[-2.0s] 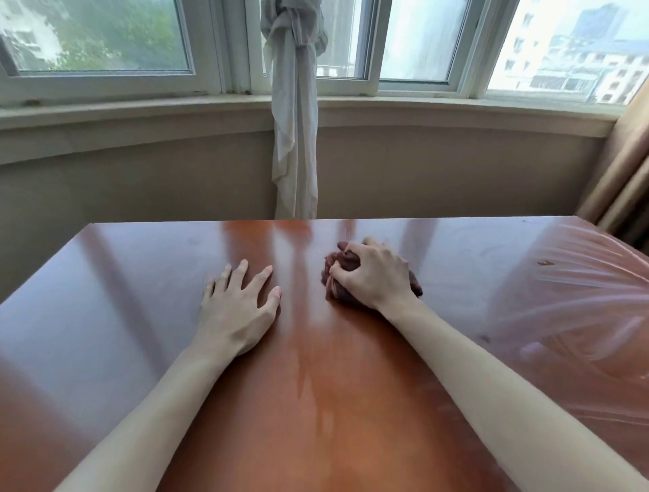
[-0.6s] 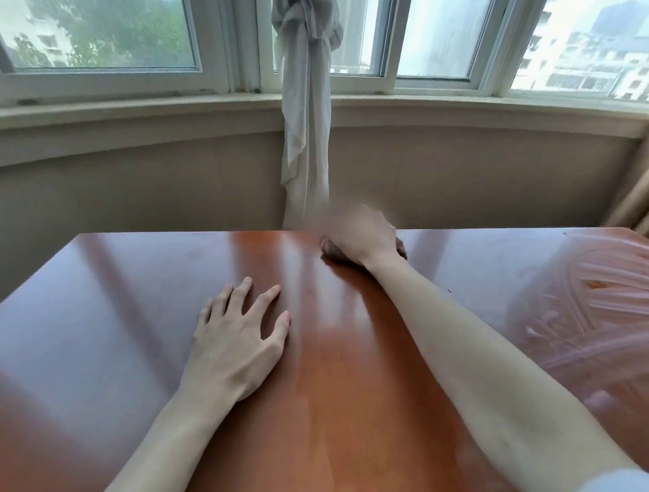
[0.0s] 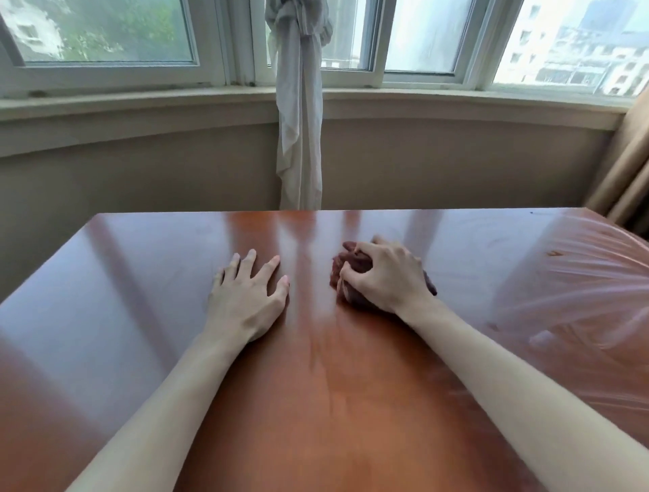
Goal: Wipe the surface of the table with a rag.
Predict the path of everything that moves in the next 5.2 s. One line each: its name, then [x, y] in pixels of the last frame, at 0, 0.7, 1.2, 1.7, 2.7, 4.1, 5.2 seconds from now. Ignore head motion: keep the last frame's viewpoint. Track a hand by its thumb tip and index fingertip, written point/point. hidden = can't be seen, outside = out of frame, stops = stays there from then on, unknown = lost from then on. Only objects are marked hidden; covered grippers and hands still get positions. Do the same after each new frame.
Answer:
dark brown rag: [373, 277] [377, 312] [370, 233] [374, 279] [287, 229] [365, 253] [366, 240]
right hand: [343, 266]/[351, 260] [346, 302]/[355, 294] [347, 222]/[356, 220] [344, 267]/[350, 260] [263, 223]/[272, 219] [338, 242]/[345, 235] [341, 230]/[349, 224]

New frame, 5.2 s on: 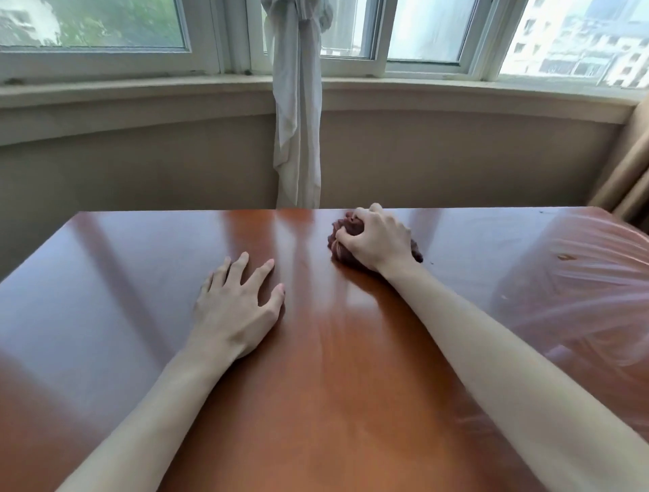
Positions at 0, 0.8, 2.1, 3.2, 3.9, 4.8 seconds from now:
dark brown rag: [367, 242] [371, 303] [365, 220] [368, 219] [440, 425] outside
left hand: [281, 285]/[270, 258] [280, 287]/[270, 259] [296, 296]/[283, 263] [296, 297]/[283, 265] [360, 484]/[338, 401] outside
right hand: [340, 231]/[349, 224] [338, 291]/[345, 280] [339, 209]/[352, 210] [342, 208]/[353, 207] [388, 400]/[402, 383] outside

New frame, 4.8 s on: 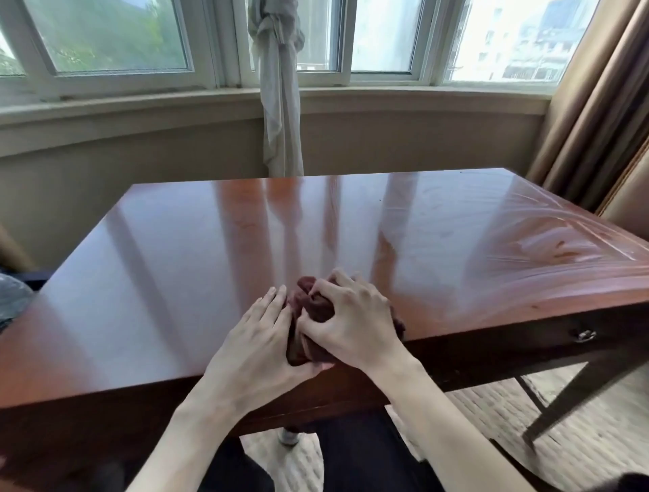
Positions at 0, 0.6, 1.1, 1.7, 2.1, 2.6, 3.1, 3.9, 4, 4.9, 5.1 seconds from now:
dark brown rag: [335, 321] [430, 290] [393, 321] [367, 266] [352, 192] [359, 158] [352, 213] [353, 189] [355, 203] [311, 178] [346, 187]
left hand: [336, 358]/[299, 284] [336, 360]/[305, 285] [327, 336]/[316, 291] [321, 255]/[319, 240] [300, 206]/[289, 196] stops
right hand: [303, 313]/[314, 302] [390, 269]/[403, 261] [368, 314]/[373, 304] [338, 254]/[346, 248] [334, 182]/[338, 181] [344, 148]/[351, 152] [329, 210]/[335, 206] [336, 183]/[339, 181] [337, 198]/[343, 199] [295, 172]/[304, 174] [328, 181]/[333, 180]

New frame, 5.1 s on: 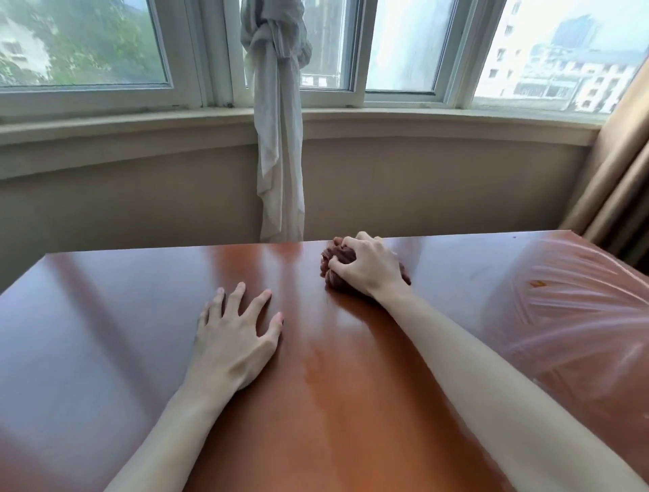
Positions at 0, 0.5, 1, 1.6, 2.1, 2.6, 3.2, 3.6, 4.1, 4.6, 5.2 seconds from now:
dark brown rag: [358, 267] [385, 285] [369, 298] [344, 282] [272, 261] [371, 353] [375, 243] [380, 303] [384, 300] [384, 279] [395, 302]
left hand: [278, 314]/[266, 286] [277, 318]/[267, 289] [282, 316]/[269, 287] [282, 316]/[269, 287] [280, 315]/[268, 284] [280, 317]/[267, 289] [279, 317]/[266, 286] [282, 319]/[268, 292] [309, 322]/[299, 292] stops
right hand: [331, 260]/[338, 254] [356, 277]/[363, 271] [341, 290]/[349, 285] [314, 272]/[324, 262] [243, 256]/[254, 253] [340, 347]/[348, 336] [352, 233]/[361, 236] [351, 295]/[357, 285] [352, 290]/[360, 281] [355, 272]/[361, 262] [361, 291]/[369, 282]

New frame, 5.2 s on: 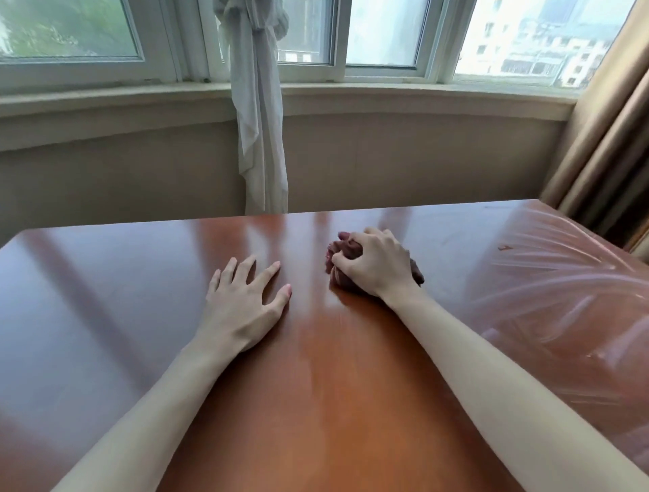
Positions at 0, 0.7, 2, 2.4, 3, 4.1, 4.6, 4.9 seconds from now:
dark brown rag: [367, 264] [373, 330] [367, 296] [360, 217] [372, 316] [286, 216] [381, 378] [371, 254]
right hand: [336, 255]/[344, 247] [339, 323]/[348, 312] [334, 286]/[345, 280] [337, 207]/[347, 207] [341, 308]/[350, 302] [262, 209]/[277, 212] [353, 375]/[362, 363] [343, 246]/[353, 244]

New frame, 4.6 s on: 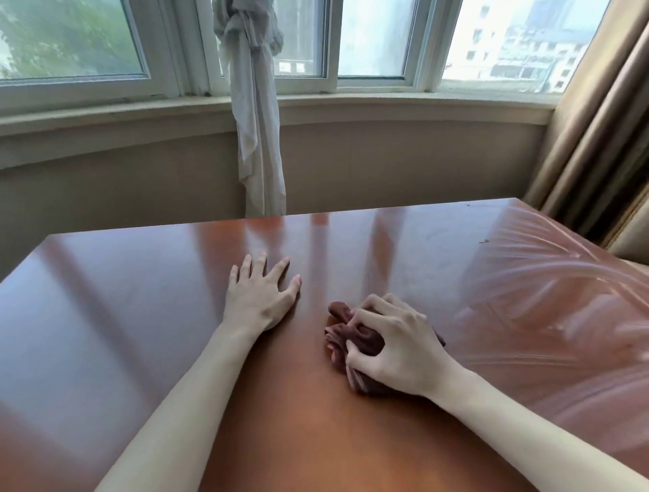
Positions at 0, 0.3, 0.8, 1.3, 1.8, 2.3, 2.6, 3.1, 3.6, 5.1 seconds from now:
dark brown rag: [372, 349] [363, 248] [361, 257] [362, 246] [338, 250] [366, 256] [362, 217] [329, 317] [255, 245] [359, 216]
left hand: [298, 276]/[285, 256] [297, 276]/[287, 254] [298, 274]/[287, 254] [298, 276]/[287, 253] [298, 275]/[287, 253] [297, 278]/[287, 254] [297, 272]/[286, 248] [275, 277]/[271, 252] [207, 281]/[196, 262] [281, 277]/[271, 255]
right hand: [348, 347]/[356, 339] [339, 242]/[347, 240] [335, 251]/[341, 247] [336, 237]/[344, 233] [314, 243]/[322, 239] [342, 246]/[349, 244] [339, 207]/[348, 207] [303, 311]/[312, 301] [222, 229]/[234, 229] [333, 208]/[347, 211]

